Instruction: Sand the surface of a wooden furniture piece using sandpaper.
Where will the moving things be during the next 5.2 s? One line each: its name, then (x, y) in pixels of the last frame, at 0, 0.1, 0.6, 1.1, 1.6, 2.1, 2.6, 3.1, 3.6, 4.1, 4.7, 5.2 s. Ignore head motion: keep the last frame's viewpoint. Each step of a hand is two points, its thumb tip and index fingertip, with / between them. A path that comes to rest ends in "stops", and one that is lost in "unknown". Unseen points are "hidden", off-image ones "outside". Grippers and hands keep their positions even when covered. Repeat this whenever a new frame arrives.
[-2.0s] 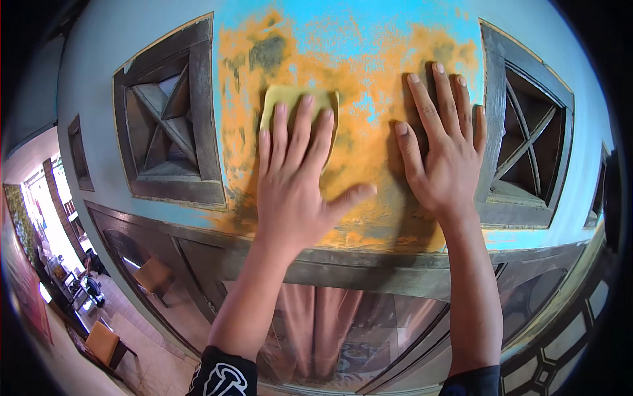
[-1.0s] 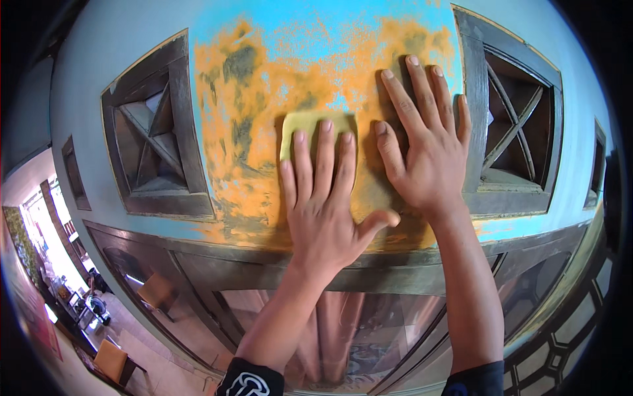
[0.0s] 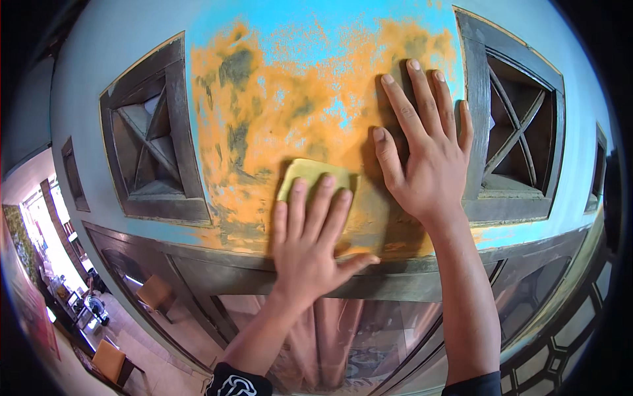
yellow-green sandpaper: (314, 188) (256, 173) (319, 222) (244, 210) (270, 219) (260, 210) (257, 197) (313, 224) (311, 223) (357, 184) (366, 182) (366, 209)
left hand: (375, 255)/(339, 189) (345, 230)/(296, 170) (358, 264)/(315, 211) (326, 255)/(280, 204) (332, 264)/(279, 211) (328, 261)/(284, 207) (334, 246)/(289, 195) (346, 272)/(329, 219) (278, 275)/(293, 249) (268, 193)/(269, 154) (267, 197)/(271, 154) (275, 203)/(275, 162)

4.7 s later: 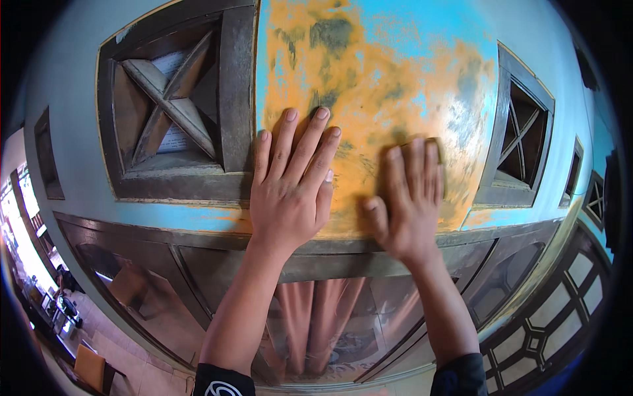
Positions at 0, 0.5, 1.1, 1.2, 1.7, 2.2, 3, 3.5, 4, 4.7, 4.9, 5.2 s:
yellow-green sandpaper: (417, 165) (417, 189) (433, 167) (410, 184) (420, 171) (424, 178) (388, 186) (444, 173) (393, 179) (400, 188) (429, 153) (416, 159)
left hand: (321, 174)/(334, 128) (331, 180)/(334, 138) stops
right hand: (364, 203)/(386, 156) (376, 210)/(393, 169) (397, 185)/(412, 147) (377, 205)/(389, 166) (376, 203)/(395, 157) (381, 204)/(395, 161) (363, 211)/(375, 166) (395, 187)/(417, 147) (360, 202)/(372, 156) (357, 213)/(376, 166) (378, 174)/(401, 129) (367, 192)/(384, 145)

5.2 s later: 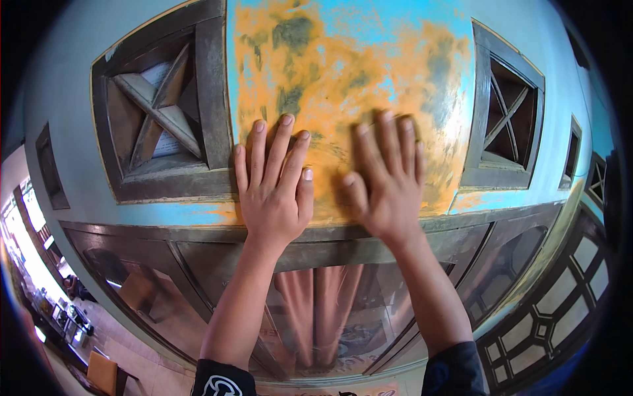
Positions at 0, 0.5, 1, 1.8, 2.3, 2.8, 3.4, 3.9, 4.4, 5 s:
yellow-green sandpaper: (389, 145) (399, 177) (420, 161) (438, 176) (428, 159) (439, 145) (435, 177) (441, 159) (440, 164) (439, 169)
left hand: (303, 169)/(302, 134) (304, 164)/(301, 124) (355, 160)/(352, 118) (371, 160)/(375, 122) (385, 155)/(385, 118) unknown
right hand: (343, 180)/(357, 133) (361, 184)/(382, 145) (384, 181)/(399, 141) (407, 188)/(418, 152) (403, 177)/(409, 139) (410, 164)/(417, 127) (407, 192)/(416, 156) (411, 174)/(421, 137) unknown

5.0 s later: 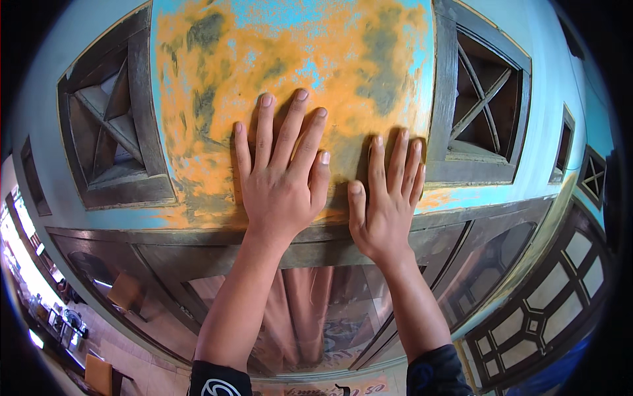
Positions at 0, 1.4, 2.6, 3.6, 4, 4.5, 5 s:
yellow-green sandpaper: (398, 163) (398, 134) hidden (379, 141) (352, 153) (317, 100) (306, 135)
left hand: (319, 153)/(317, 111) (312, 156)/(312, 115) (287, 160)/(284, 120) (270, 161)/(271, 121) (244, 155)/(246, 115) (244, 159)/(247, 119) (238, 163)/(242, 123)
right hand: (354, 177)/(375, 134) (351, 158)/(377, 111) unknown

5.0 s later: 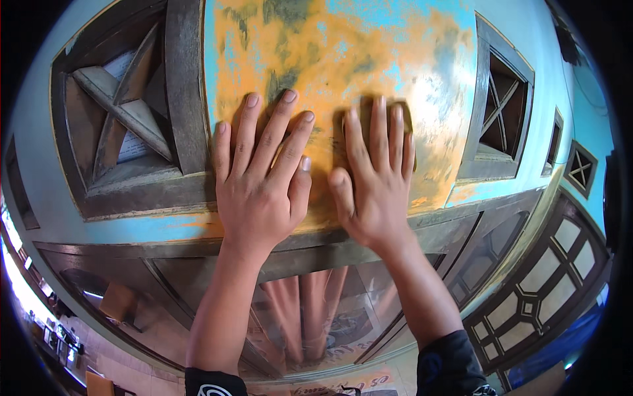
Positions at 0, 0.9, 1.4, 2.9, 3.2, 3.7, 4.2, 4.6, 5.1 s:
yellow-green sandpaper: (379, 134) (388, 159) (419, 131) (460, 134) (448, 137) (407, 124) (358, 178) (369, 139) (408, 113)
left hand: (301, 159)/(308, 115) (303, 157)/(306, 116) (296, 157)/(298, 114) (326, 162)/(328, 119) (303, 168)/(303, 126) (295, 167)/(297, 126) (283, 170)/(290, 126) stops
right hand: (334, 165)/(347, 109) (347, 188)/(361, 140) (375, 155)/(396, 109) (425, 144)/(453, 108) (406, 150)/(434, 109) (358, 164)/(374, 110) (329, 227)/(320, 169) (341, 208)/(332, 146) (357, 182)/(361, 116)

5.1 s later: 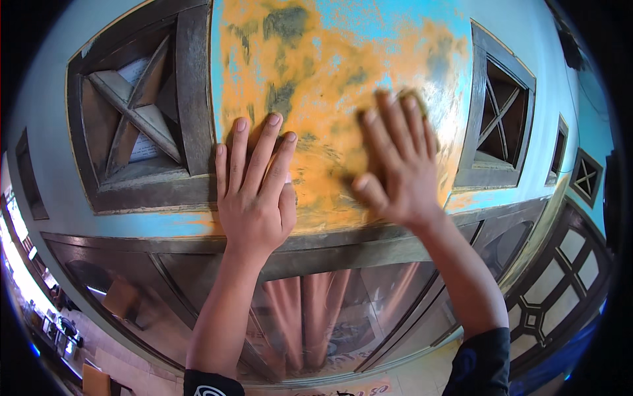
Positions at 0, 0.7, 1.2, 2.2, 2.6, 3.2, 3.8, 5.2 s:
yellow-green sandpaper: (399, 122) (413, 129) (350, 196) (429, 186) (426, 191) (436, 147) (430, 186) (360, 178)
left hand: (281, 176)/(288, 136) (280, 173)/(285, 135) (278, 172)/(284, 134) (363, 175)/(372, 136) (364, 173)/(370, 136) (358, 176)/(358, 142) (344, 164)/(345, 128) (296, 176)/(295, 139)
right hand: (349, 188)/(354, 125) (363, 182)/(371, 125) (321, 239)/(313, 184) (388, 201)/(413, 161) (386, 211)/(411, 168) (393, 181)/(419, 135) (383, 220)/(409, 167) (340, 222)/(336, 163)

